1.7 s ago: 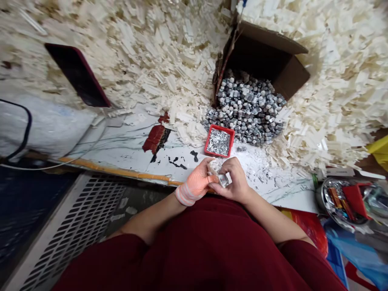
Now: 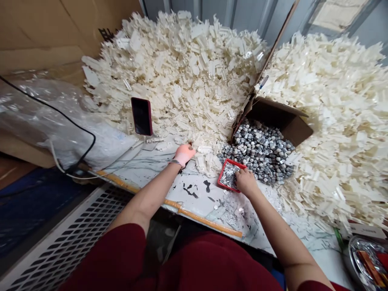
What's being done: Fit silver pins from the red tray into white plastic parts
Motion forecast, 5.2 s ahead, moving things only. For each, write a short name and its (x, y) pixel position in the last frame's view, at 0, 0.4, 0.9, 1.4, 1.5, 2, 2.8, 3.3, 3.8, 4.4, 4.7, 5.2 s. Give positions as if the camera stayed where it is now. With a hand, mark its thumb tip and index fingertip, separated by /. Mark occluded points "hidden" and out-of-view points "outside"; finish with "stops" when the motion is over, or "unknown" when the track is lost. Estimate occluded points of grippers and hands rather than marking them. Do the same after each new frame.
white plastic part: hidden hidden hidden (204, 151) (204, 158) (229, 196) (226, 198) (222, 194) (226, 196) (224, 202) (221, 204) (233, 220)
left hand: (194, 152)/(193, 152) (188, 149)/(185, 154) (200, 154)/(192, 150) (201, 154)/(196, 147) (208, 163)/(205, 157) (232, 190)/(228, 188) (230, 192)/(225, 190) (225, 188)/(222, 186) (230, 191)/(224, 188) (227, 197)/(224, 194) (225, 200)/(223, 197) (238, 217)/(234, 214)
right hand: (237, 178)/(236, 176) (235, 176)/(237, 178) (236, 174)/(233, 174) (237, 175)/(234, 174) (238, 176)/(236, 174) (236, 185)/(237, 177) (231, 186)/(230, 182) (234, 175)/(235, 176) (231, 185)/(233, 183) (235, 197)/(237, 198) (242, 225)/(240, 225) (248, 218)/(247, 221)

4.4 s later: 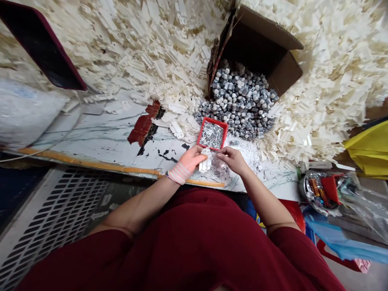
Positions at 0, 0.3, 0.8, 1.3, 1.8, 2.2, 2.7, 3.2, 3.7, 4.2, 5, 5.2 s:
white plastic part: (205, 162) (203, 164) (216, 176) (218, 180) (224, 180) (228, 177) (224, 176) (217, 170) (224, 166) (221, 166) (226, 166) (226, 166)
small gray roller: (234, 143) (234, 143) (234, 143) (234, 143) (234, 143) (234, 143) (234, 143) (235, 140) (228, 160) hidden hidden hidden
left hand: (208, 157)/(205, 154) (206, 160)/(204, 158) (220, 172)/(216, 170) (224, 176)/(218, 173) (228, 175)/(223, 173) (233, 172)/(227, 169) (227, 173)/(222, 170) (223, 165)/(219, 162) (228, 159)/(221, 156) (227, 160)/(225, 159) (226, 166)/(226, 161) (225, 167)/(226, 162)
right hand: (217, 156)/(218, 156) (225, 178)/(223, 178) (230, 172)/(229, 174) (225, 172)/(225, 175) (246, 173)/(243, 172) (237, 167)/(234, 167) (229, 166)/(229, 169) (233, 142)/(231, 140) (227, 162)/(226, 162) (242, 146)/(242, 147) (232, 163)/(234, 164) (229, 163)/(232, 163)

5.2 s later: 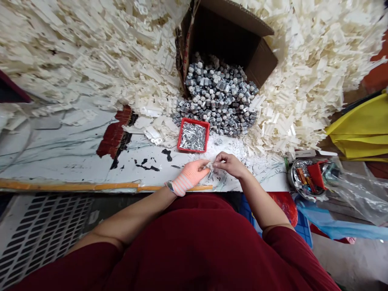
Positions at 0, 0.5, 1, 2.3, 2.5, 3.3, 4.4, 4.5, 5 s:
white plastic part: (210, 167) (207, 176) (211, 171) (203, 160) (203, 161) (155, 194) hidden hidden hidden
left hand: (209, 169)/(210, 164) (210, 171)/(206, 167) (213, 163)/(208, 160) (204, 161)/(203, 153) (201, 162)/(201, 154) (162, 182)/(161, 173) (192, 151)/(189, 148) (192, 151)/(190, 149) (195, 156)/(193, 153)
right hand: (211, 165)/(216, 164) (250, 153)/(253, 154) (226, 159)/(226, 153) (200, 173)/(210, 172) (199, 175)/(209, 171) (183, 175)/(180, 161) (197, 151)/(196, 153) (198, 149)/(199, 152) (200, 152)/(202, 154)

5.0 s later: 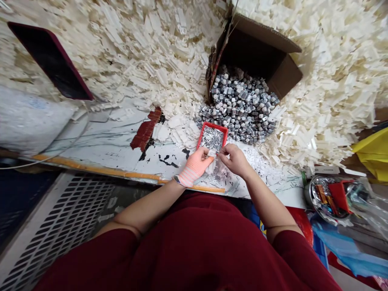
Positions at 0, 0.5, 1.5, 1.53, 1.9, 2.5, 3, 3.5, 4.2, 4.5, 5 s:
white plastic part: (212, 162) (210, 163) (211, 171) (210, 171) (204, 171) (179, 171) (199, 173) (212, 173) (214, 175) (206, 170) (201, 173)
silver pin: hidden hidden hidden hidden hidden (193, 166) (202, 162) (215, 162) hidden hidden hidden
left hand: (214, 158)/(212, 155) (213, 158)/(210, 156) (214, 167)/(208, 165) (213, 167)/(208, 164) (205, 164)/(197, 163) (177, 163)/(169, 165) (198, 167)/(196, 165) (216, 167)/(208, 166) (216, 170)/(208, 169) (208, 166)/(202, 163) (203, 168)/(199, 166)
right hand: (219, 154)/(221, 157) (219, 156)/(220, 157) (214, 163)/(217, 158) (215, 161)/(218, 158) (213, 159)/(213, 161) (198, 175)/(198, 176) (204, 163)/(204, 163) (217, 162)/(217, 165) (222, 164)/(221, 166) (222, 169)/(222, 171) (220, 148)/(219, 147)

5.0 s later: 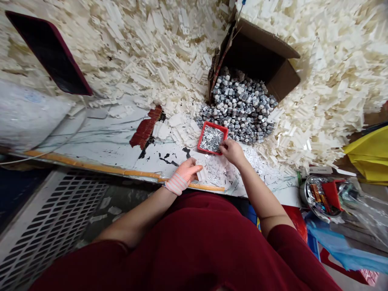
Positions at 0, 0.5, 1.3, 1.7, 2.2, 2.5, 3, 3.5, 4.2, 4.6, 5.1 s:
white plastic part: (202, 171) (199, 167) (197, 167) (192, 166) (192, 169) (198, 171) (200, 174) stops
left hand: (204, 166)/(200, 164) (202, 161)/(197, 160) (197, 160)/(192, 159) (193, 161)/(188, 161) (194, 163)/(191, 161) (201, 165)/(198, 162) (203, 168)/(200, 164) (203, 167)/(200, 164) (203, 168)/(201, 164) stops
right hand: (221, 147)/(219, 147) (215, 138)/(213, 139) (214, 139)/(209, 137) (214, 137)/(213, 136) (230, 152)/(229, 149) (245, 182)/(243, 177) (245, 181)/(247, 178) (246, 183)/(246, 181) (257, 182)/(256, 179) (252, 185)/(250, 182) (246, 183)/(243, 178)

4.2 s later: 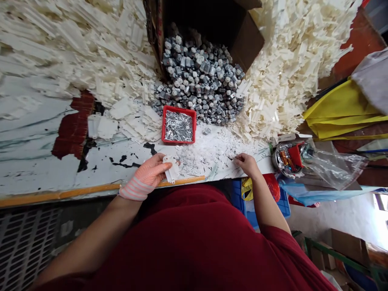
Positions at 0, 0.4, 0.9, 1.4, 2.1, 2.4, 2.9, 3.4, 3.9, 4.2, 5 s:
white plastic part: (171, 169) (174, 170) (173, 171) (189, 171) (189, 172) (187, 171) (182, 173) (190, 175) (192, 176) (198, 175) (200, 175)
left hand: (173, 163)/(171, 158) (176, 163)/(173, 160) (176, 165)/(173, 160) (189, 165)/(184, 163) (192, 166)/(184, 165) (191, 164)/(184, 162) (185, 165)/(179, 164) (193, 169)/(187, 167) (195, 169)/(189, 167) (202, 169)/(196, 167) (203, 170)/(197, 168)
right hand: (236, 161)/(235, 159) (231, 166)/(230, 163) (225, 165)/(222, 161) (213, 159)/(213, 159) (191, 163)/(193, 164) (216, 157)/(216, 157) (200, 171)/(200, 172) (196, 163)/(195, 166) (217, 162)/(215, 162) (218, 164)/(217, 165) (203, 163)/(205, 165)

